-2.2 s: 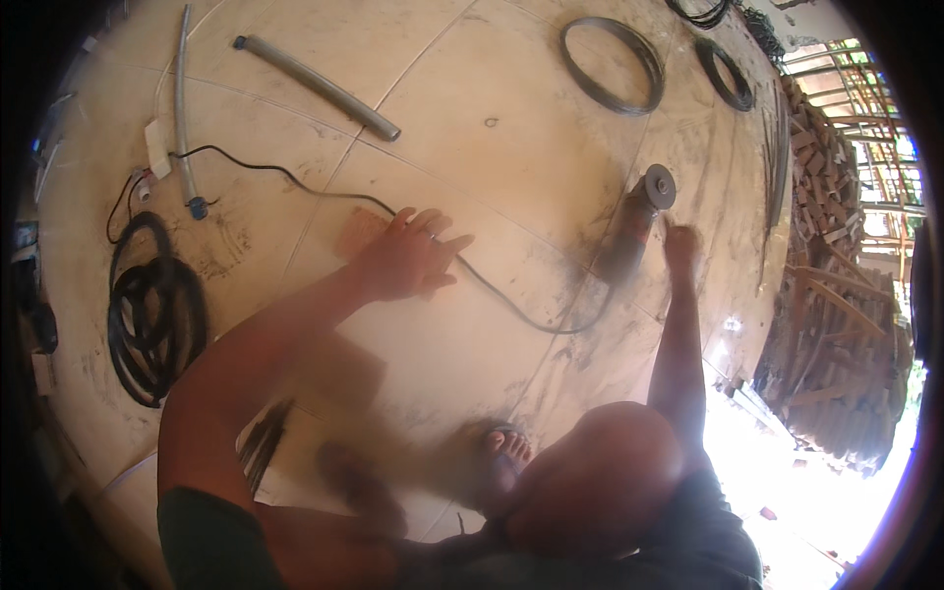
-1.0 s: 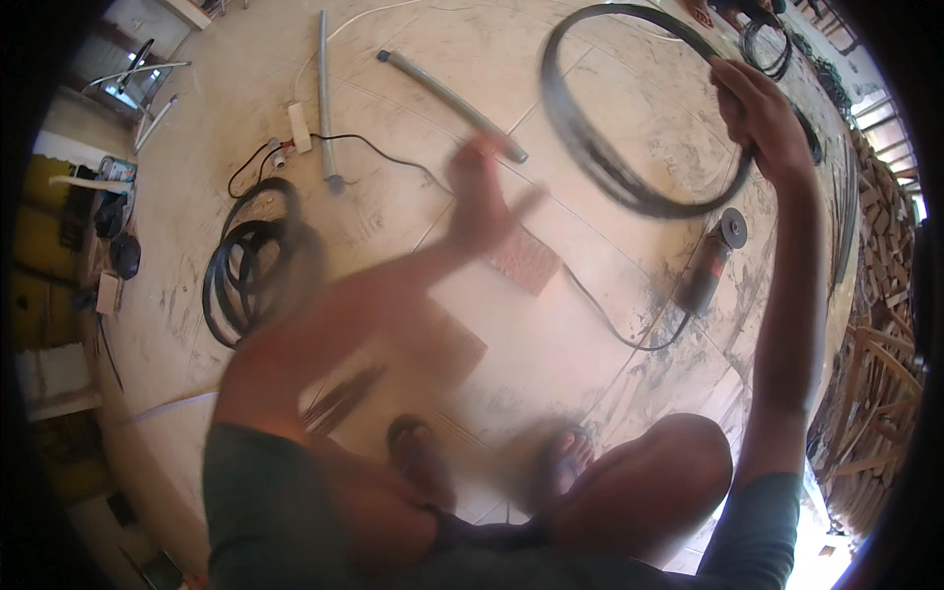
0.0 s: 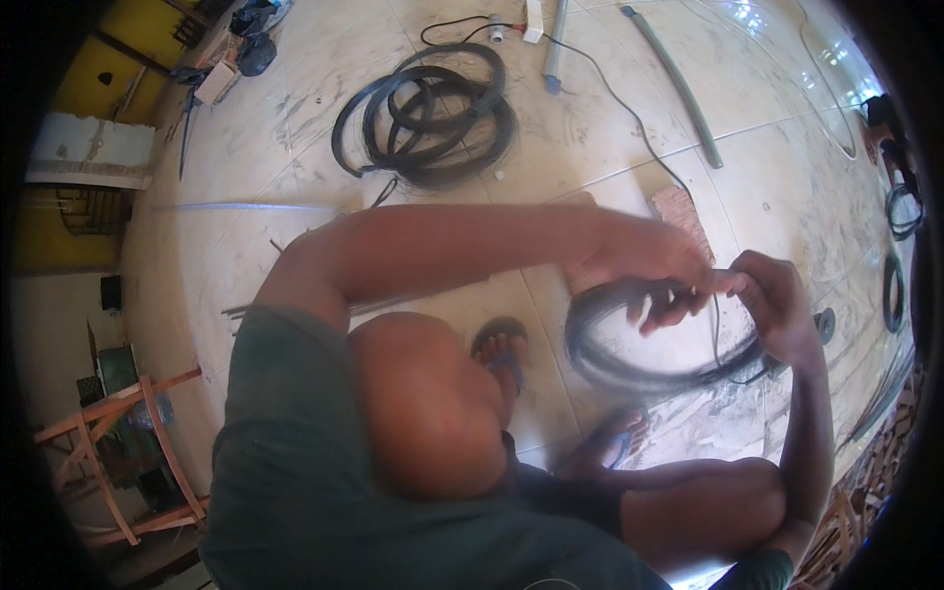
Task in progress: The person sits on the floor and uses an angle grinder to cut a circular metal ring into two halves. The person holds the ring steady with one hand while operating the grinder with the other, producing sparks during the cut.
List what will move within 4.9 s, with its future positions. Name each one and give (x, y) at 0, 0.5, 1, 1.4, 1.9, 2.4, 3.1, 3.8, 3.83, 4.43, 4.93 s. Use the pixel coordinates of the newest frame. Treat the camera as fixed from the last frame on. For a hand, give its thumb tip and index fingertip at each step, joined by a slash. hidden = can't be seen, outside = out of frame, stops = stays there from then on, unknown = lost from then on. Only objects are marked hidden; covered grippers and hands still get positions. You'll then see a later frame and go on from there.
black metal wire ring: (671, 332) (642, 200) (634, 207) (644, 191) (614, 205) (625, 210) (622, 211) (615, 212) (614, 211) (615, 204) (625, 212)
red and black angle grinder: (804, 339) (804, 339) (804, 339) (804, 339) (804, 339) (804, 339) (804, 339) (804, 339) (804, 339) (806, 321) (815, 198)
left hand: (728, 286)/(682, 309) (634, 273)/(622, 261) (592, 285)/(607, 264) (583, 240)/(587, 227) (582, 269)/(590, 254) (596, 289)/(604, 264) (598, 291)/(598, 271) (566, 287)/(583, 258) (565, 288)/(583, 259) (586, 273)/(587, 250) (747, 256)/(734, 235)
right hand: (737, 271)/(735, 282) (667, 267)/(666, 254) (669, 274)/(661, 267) (685, 243)/(678, 237) (672, 253)/(671, 253) (677, 276)/(675, 264) (748, 230)/(753, 212) (793, 353)/(779, 361) (792, 347)/(780, 356) (780, 317)/(786, 320) (764, 213)/(787, 212)

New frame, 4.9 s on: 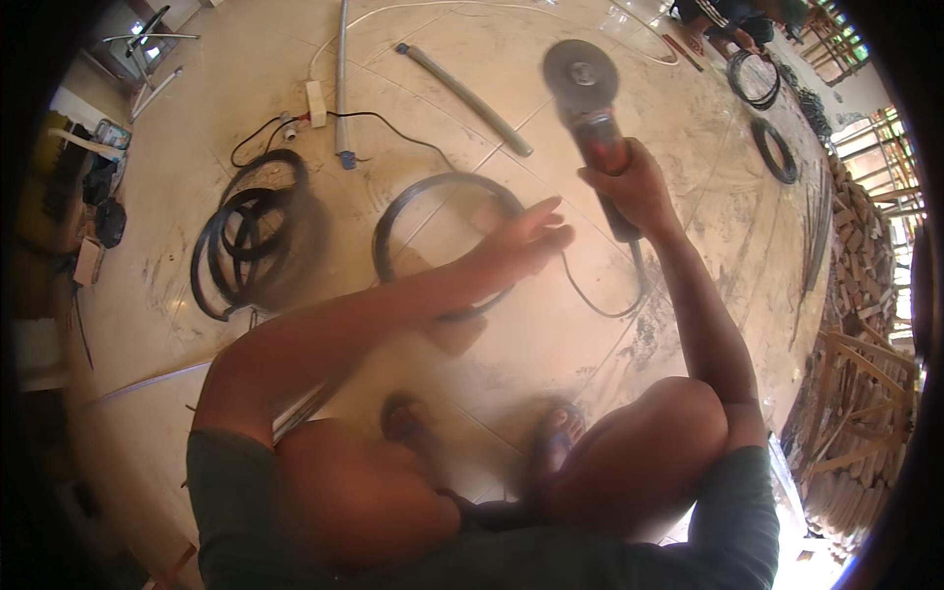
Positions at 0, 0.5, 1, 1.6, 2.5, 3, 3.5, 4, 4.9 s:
red and black angle grinder: (599, 140) (510, 172) (453, 180) (558, 181) (530, 221) (526, 207) (554, 200) (545, 197) (456, 239)
left hand: (570, 231)/(560, 213) (526, 205)/(526, 201) (474, 227)/(483, 184) (573, 239)/(568, 143) (602, 300)/(591, 246) (569, 294)/(575, 274) (578, 287)/(581, 268) (579, 293)/(583, 279) (586, 281)/(584, 277)
right hand: (583, 174)/(611, 156) (502, 217)/(534, 179) (513, 193)/(494, 175) (617, 152)/(540, 137) (640, 158)/(550, 146) (595, 175)/(533, 173) (622, 173)/(553, 169) (623, 183)/(557, 173) (647, 166)/(581, 153)

